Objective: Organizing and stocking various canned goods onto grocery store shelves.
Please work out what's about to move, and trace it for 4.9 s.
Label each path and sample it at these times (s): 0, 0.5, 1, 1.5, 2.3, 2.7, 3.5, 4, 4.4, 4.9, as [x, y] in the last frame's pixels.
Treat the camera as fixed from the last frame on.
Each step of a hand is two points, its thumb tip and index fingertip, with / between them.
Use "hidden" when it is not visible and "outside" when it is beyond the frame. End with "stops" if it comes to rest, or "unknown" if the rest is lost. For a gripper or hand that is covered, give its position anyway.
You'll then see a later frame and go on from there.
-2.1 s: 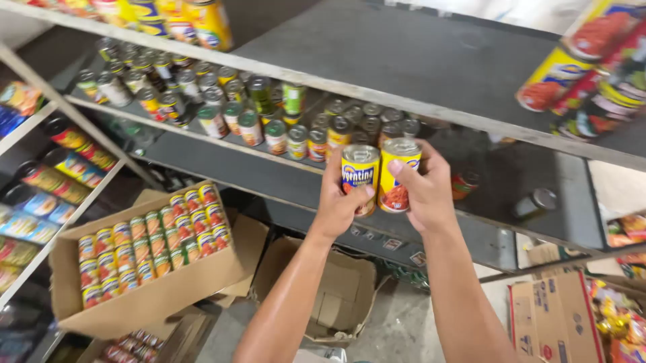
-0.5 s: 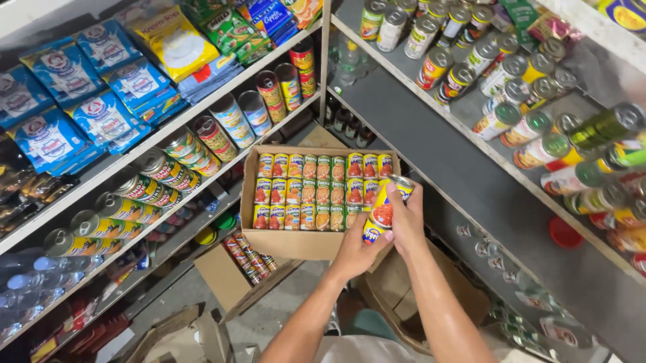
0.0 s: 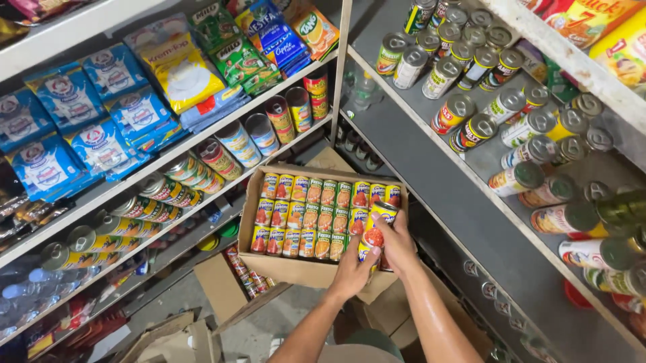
yellow Argentina corned beef can: [368, 252] [357, 239] [352, 254] [337, 256] [337, 255] [347, 249] [341, 250] [340, 247] [341, 232] [345, 208]
yellow Argentina corned beef can: [378, 224] [366, 213] [380, 225] [360, 253] stops
left hand: [376, 245]/[368, 231] [364, 239]/[353, 225] [356, 242]/[348, 235] [336, 236]/[333, 236] [344, 235]/[344, 239] [359, 248]/[358, 234] [356, 243]/[347, 230] [342, 222]/[345, 229] [338, 222]/[341, 222] [345, 206]/[346, 203]
right hand: [377, 214]/[388, 197] [355, 222]/[362, 214] [369, 232]/[373, 229] [354, 259]/[366, 249] [352, 256]/[354, 255] [350, 262]/[366, 262] [358, 256]/[364, 254] [342, 245]/[348, 241] [338, 236]/[341, 232] [344, 212]/[346, 210]

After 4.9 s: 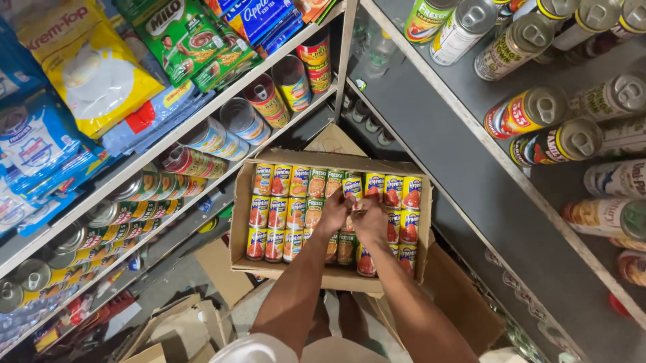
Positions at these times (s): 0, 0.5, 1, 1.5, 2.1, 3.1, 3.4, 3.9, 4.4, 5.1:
left hand: [353, 197]/[354, 192] [354, 186]/[348, 185] [357, 191]/[351, 192] [330, 215]/[330, 215] [332, 236]/[336, 233] [504, 348]/[485, 358] outside outside unknown
right hand: [353, 210]/[355, 207] [352, 220]/[362, 186] [350, 221]/[364, 187] [359, 235]/[375, 206] [363, 262]/[381, 240] outside outside outside unknown

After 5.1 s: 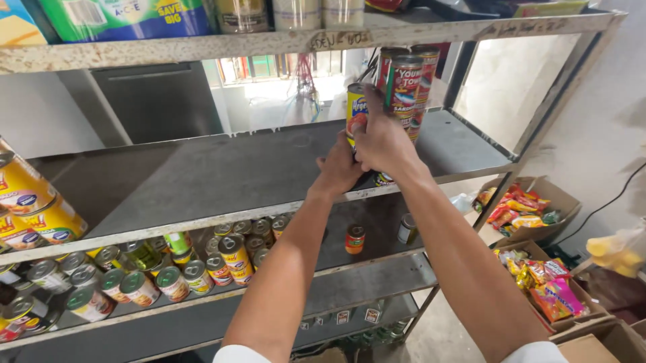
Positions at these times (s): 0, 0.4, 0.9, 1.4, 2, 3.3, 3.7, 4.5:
yellow Argentina corned beef can: [356, 149] [331, 159] [290, 175] [232, 197] outside outside outside outside
yellow Argentina corned beef can: [358, 109] [348, 111] [326, 107] [228, 147] outside outside outside outside
left hand: [374, 163]/[351, 137] [364, 155]/[343, 140] [349, 152]/[331, 129] [243, 200]/[213, 180] outside outside outside outside
right hand: [359, 132]/[368, 87] [346, 123]/[353, 91] [304, 127]/[333, 93] [191, 171]/[243, 110] outside outside outside outside

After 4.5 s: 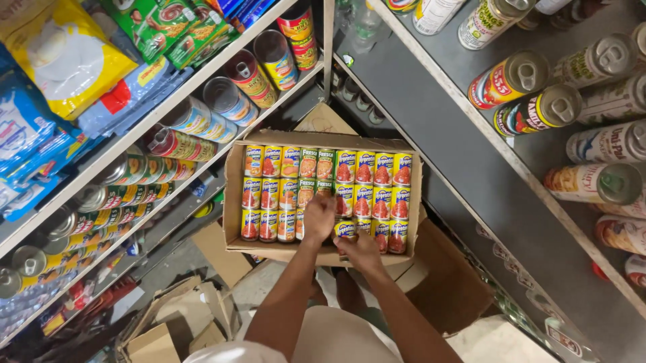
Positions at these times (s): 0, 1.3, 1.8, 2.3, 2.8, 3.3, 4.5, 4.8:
left hand: [335, 197]/[327, 202] [347, 229]/[336, 220] [347, 224]/[330, 216] [345, 221]/[330, 213] [348, 225]/[332, 215] [328, 213]/[320, 202] [240, 256]/[266, 234] [221, 265]/[246, 279]
right hand: [336, 239]/[343, 235] [347, 246]/[349, 241] [361, 243]/[365, 240] [335, 203]/[337, 178] [330, 204]/[334, 175] [343, 221]/[354, 199] outside/[225, 322] [307, 310]/[305, 312]

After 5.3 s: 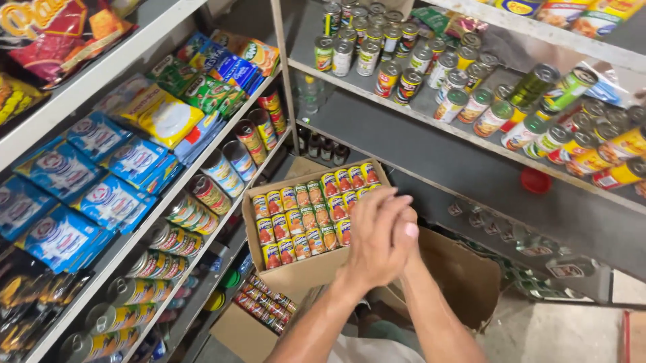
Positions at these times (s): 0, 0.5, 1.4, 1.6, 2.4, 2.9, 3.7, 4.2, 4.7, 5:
yellow Argentina corned beef can: hidden hidden hidden hidden hidden [482, 61] [472, 50] [469, 51] [476, 49] [485, 54]
left hand: [412, 227]/[405, 198] [368, 181]/[358, 165] [429, 177]/[421, 174] [429, 171]/[420, 170] [450, 107]/[448, 102] [474, 70]/[473, 63] [469, 54]/[473, 37] [456, 57]/[466, 30] [462, 57]/[465, 30] [476, 67]/[481, 32]
right hand: [397, 203]/[389, 209] [431, 202]/[391, 195] [485, 164]/[469, 162] [480, 158]/[464, 157] [469, 100]/[468, 93] [477, 79]/[483, 65] [465, 62]/[470, 49] [467, 60]/[475, 48] [471, 57]/[492, 25] [480, 59]/[496, 39]

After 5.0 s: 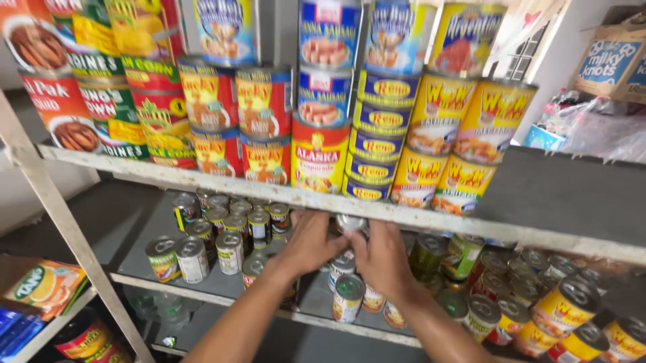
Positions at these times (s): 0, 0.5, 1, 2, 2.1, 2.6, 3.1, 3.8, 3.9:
yellow Argentina corned beef can: [350, 226] [331, 261] [365, 249] hidden outside outside outside outside outside
left hand: [348, 239]/[340, 201] [336, 296]/[339, 246] [376, 313]/[381, 230] unknown
right hand: [348, 232]/[358, 207] [333, 281]/[346, 229] [370, 281]/[393, 197] unknown

